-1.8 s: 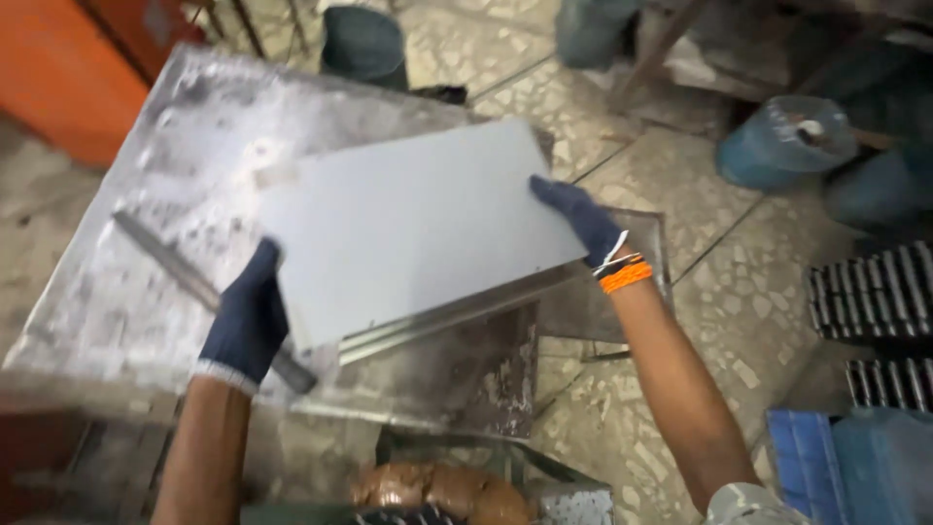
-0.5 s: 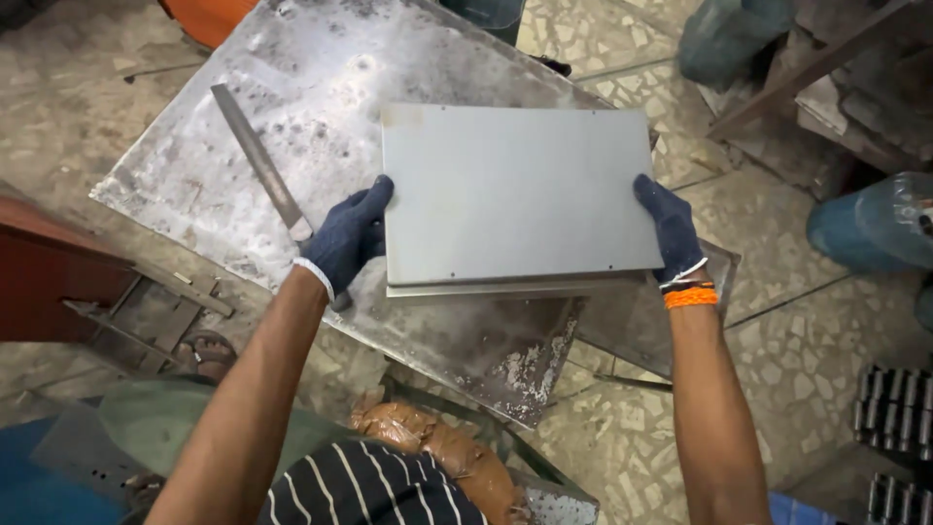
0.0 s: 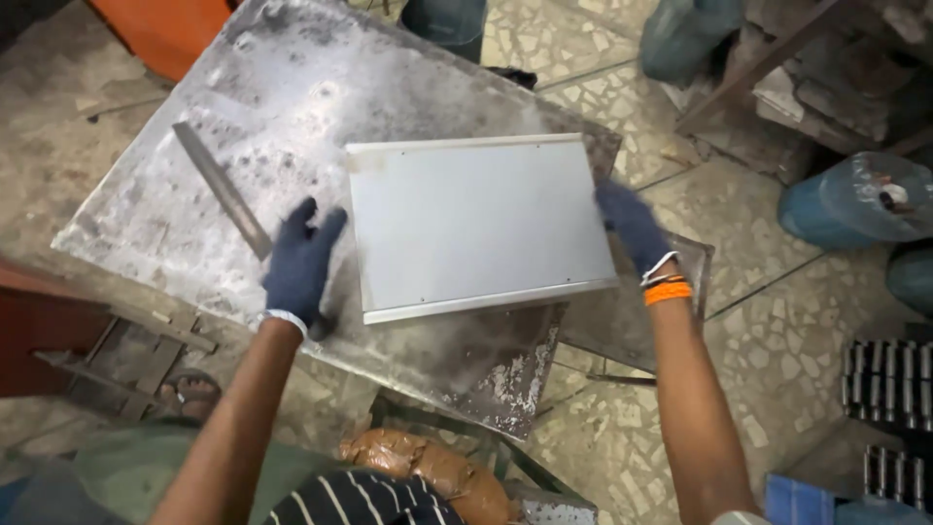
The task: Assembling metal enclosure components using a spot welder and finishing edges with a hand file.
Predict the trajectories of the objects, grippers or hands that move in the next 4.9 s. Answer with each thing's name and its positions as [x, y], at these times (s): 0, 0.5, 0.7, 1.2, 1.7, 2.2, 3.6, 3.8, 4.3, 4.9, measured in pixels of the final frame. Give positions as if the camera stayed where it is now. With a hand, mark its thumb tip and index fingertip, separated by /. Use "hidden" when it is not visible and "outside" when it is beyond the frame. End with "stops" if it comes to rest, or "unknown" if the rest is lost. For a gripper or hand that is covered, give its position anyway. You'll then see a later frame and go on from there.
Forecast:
grey sheet-metal cover with vented flanges: [478, 223] [474, 231] [479, 238] [477, 228] [476, 231] [479, 214] [446, 158] [448, 157] [481, 188] [457, 234]
open metal enclosure body with two end panels: [488, 302] [481, 308] [483, 314] [482, 306] [480, 309] [482, 293] [315, 72] [306, 43] [449, 68] [434, 134]
left hand: [334, 213]/[309, 201] [370, 242]/[352, 218] [373, 250]/[351, 222] [370, 246]/[347, 216] [370, 252]/[340, 207] [351, 237]/[348, 214] [378, 162]/[273, 96] [419, 186]/[316, 98] [436, 262]/[433, 73] [350, 312]/[238, 95]
right hand: [596, 205]/[601, 193] [577, 211]/[565, 197] [576, 201]/[563, 184] [574, 197]/[565, 181] [571, 200]/[564, 179] [605, 203]/[568, 203] [500, 246]/[502, 219] [505, 167]/[528, 117] [583, 102]/[572, 65] [591, 228]/[599, 154]

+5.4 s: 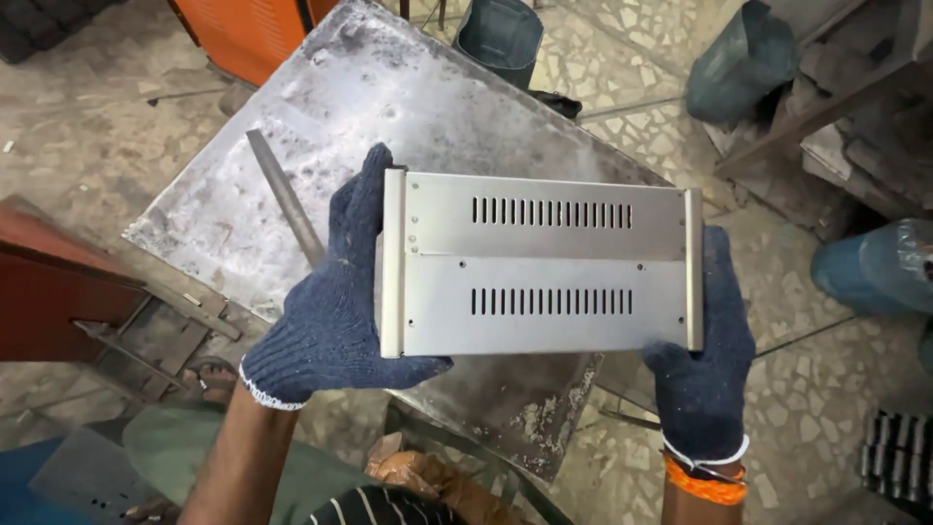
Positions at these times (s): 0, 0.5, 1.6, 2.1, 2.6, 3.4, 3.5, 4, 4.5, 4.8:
grey sheet-metal cover with vented flanges: [547, 306] [547, 310] [510, 304] [497, 309] [479, 302] [477, 275] [477, 273] [474, 269] [488, 278] [490, 286]
open metal enclosure body with two end panels: [547, 216] [548, 221] [511, 215] [489, 213] [479, 204] [489, 185] [489, 183] [488, 179] [499, 189] [501, 196]
left hand: [448, 354]/[379, 159] [453, 361]/[382, 169] [412, 356]/[355, 156] unknown
right hand: [646, 342]/[710, 242] [650, 342]/[706, 244] [618, 329]/[691, 239] [611, 340]/[673, 235] [634, 351]/[665, 239] [593, 327]/[661, 246] [591, 325]/[666, 245] [586, 325]/[663, 239] [606, 323]/[671, 250] [612, 322]/[666, 254]

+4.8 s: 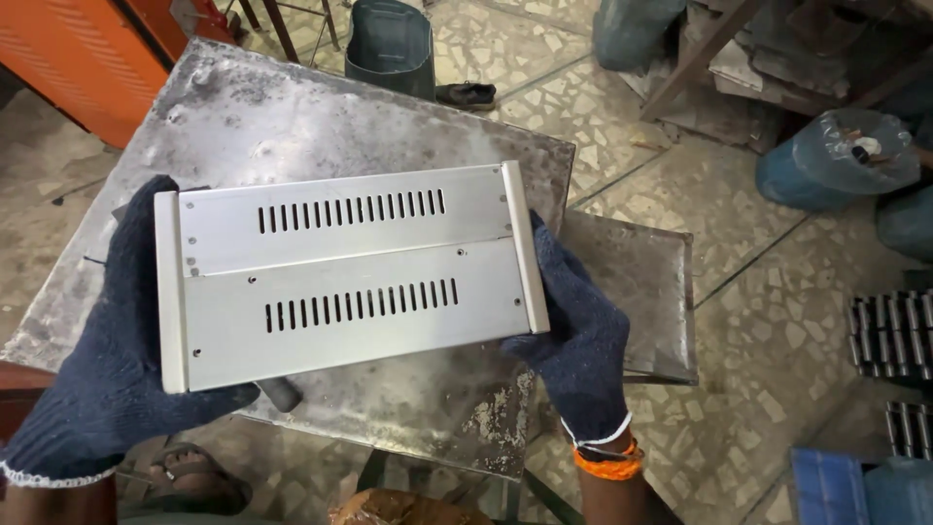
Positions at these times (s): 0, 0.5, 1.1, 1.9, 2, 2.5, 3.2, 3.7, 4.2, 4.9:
grey sheet-metal cover with vented flanges: [359, 311] [391, 307] [424, 261] [351, 271] [341, 257] [324, 230] [466, 348] [407, 301] [47, 483] [124, 430]
open metal enclosure body with two end panels: [350, 214] [136, 315] outside outside outside outside [112, 312] [102, 342] stops
hand file with dark handle: [283, 394] [283, 394] [283, 394] [283, 394] [283, 394] [283, 394] [283, 394] [283, 394] [283, 394] [194, 313]
left hand: [270, 384]/[156, 196] [271, 412]/[137, 202] [300, 416]/[125, 250] [258, 307]/[80, 208] [221, 276]/[72, 187] [147, 221]/[53, 166] [256, 271]/[181, 258] [180, 427]/[193, 399] [108, 511]/[140, 464] [141, 481]/[159, 458]
right hand: [496, 314]/[534, 232] [569, 284]/[554, 236] [511, 218]/[499, 170] [185, 211]/[218, 171] [155, 190]/[203, 146] [109, 176]/[156, 129] [323, 407]/[411, 364] [470, 388]/[466, 359] outside/[154, 511] [247, 310]/[247, 306]

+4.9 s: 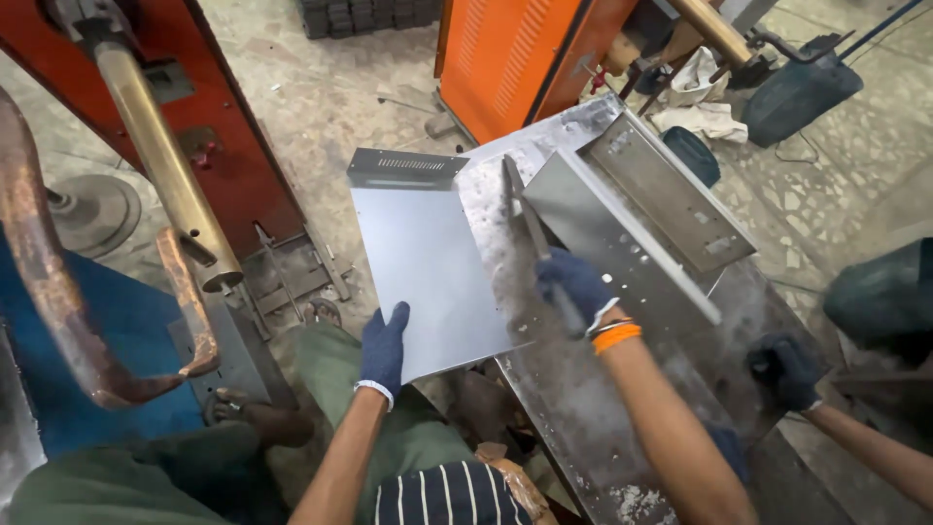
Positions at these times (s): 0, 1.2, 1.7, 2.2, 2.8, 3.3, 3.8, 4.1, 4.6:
grey sheet-metal cover with vented flanges: [426, 270] [506, 257] [508, 266] [510, 262] [514, 253] [427, 274] stops
open metal enclosure body with two end panels: [641, 226] [666, 207] [678, 226] [762, 303] [762, 303] hidden hidden hidden hidden
hand file with dark handle: [539, 245] [462, 213] [430, 203] stops
left hand: [406, 306]/[411, 301] [401, 265]/[410, 266] [439, 263]/[429, 262] [364, 263]/[345, 260] [366, 263]/[357, 259] [36, 497]/[32, 476] outside outside outside
right hand: [544, 267]/[540, 265] [524, 228]/[563, 196] [613, 242]/[638, 228] [617, 305]/[605, 266] [573, 321]/[561, 310] [177, 426]/[169, 418] outside outside outside

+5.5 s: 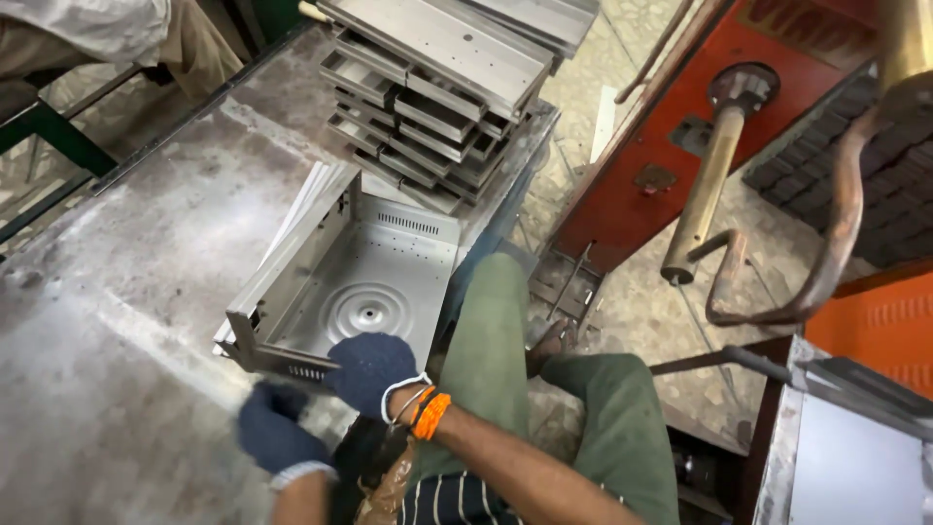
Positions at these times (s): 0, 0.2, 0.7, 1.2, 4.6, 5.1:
metal chassis with embossed rings: [364, 309] [368, 291] [503, 230] outside hidden hidden
metal chassis with embossed rings: [277, 376] [269, 364] [330, 317] stops
narrow metal end panel: hidden hidden hidden hidden [508, 248] [561, 331]
left hand: [255, 383]/[276, 382] [312, 378]/[334, 362] [435, 280]/[476, 268] outside [487, 202]/[517, 210] [547, 250]/[573, 272]
right hand: [326, 381]/[335, 365] [325, 351]/[337, 331] [724, 240]/[657, 249] outside/[883, 514] unknown

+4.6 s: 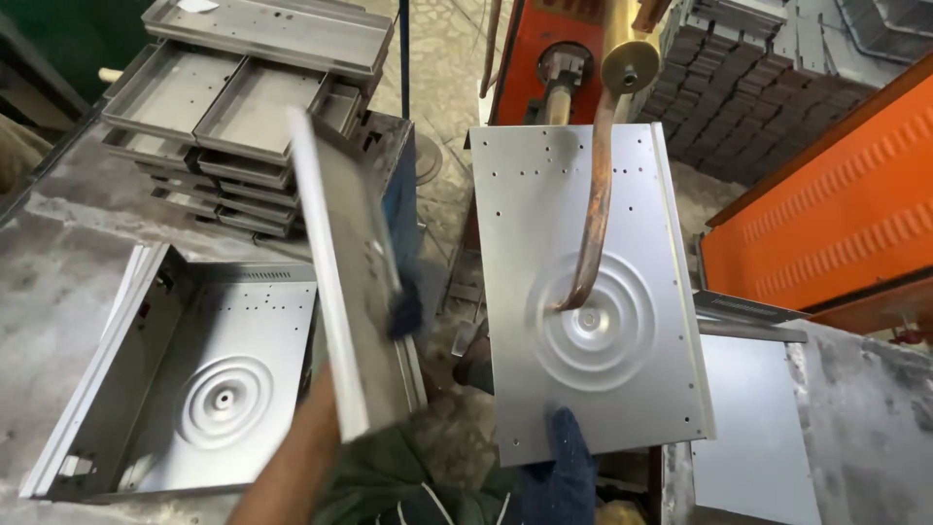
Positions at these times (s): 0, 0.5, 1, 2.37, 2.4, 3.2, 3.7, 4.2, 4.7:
metal chassis with embossed rings: hidden hidden hidden [588, 289] [590, 286] [624, 188] [626, 189] [625, 199] [604, 260]
narrow metal end panel: [357, 277] [438, 341] [458, 306] [468, 272] [470, 270] [516, 172] [524, 177] [521, 178] [488, 291]
left hand: [315, 238]/[357, 235] [398, 266]/[434, 279] [431, 272]/[468, 299] [524, 351]/[465, 271] [524, 346]/[466, 267] [548, 226]/[505, 172] [550, 225]/[510, 174] [551, 239]/[510, 186] [562, 342]/[494, 288]

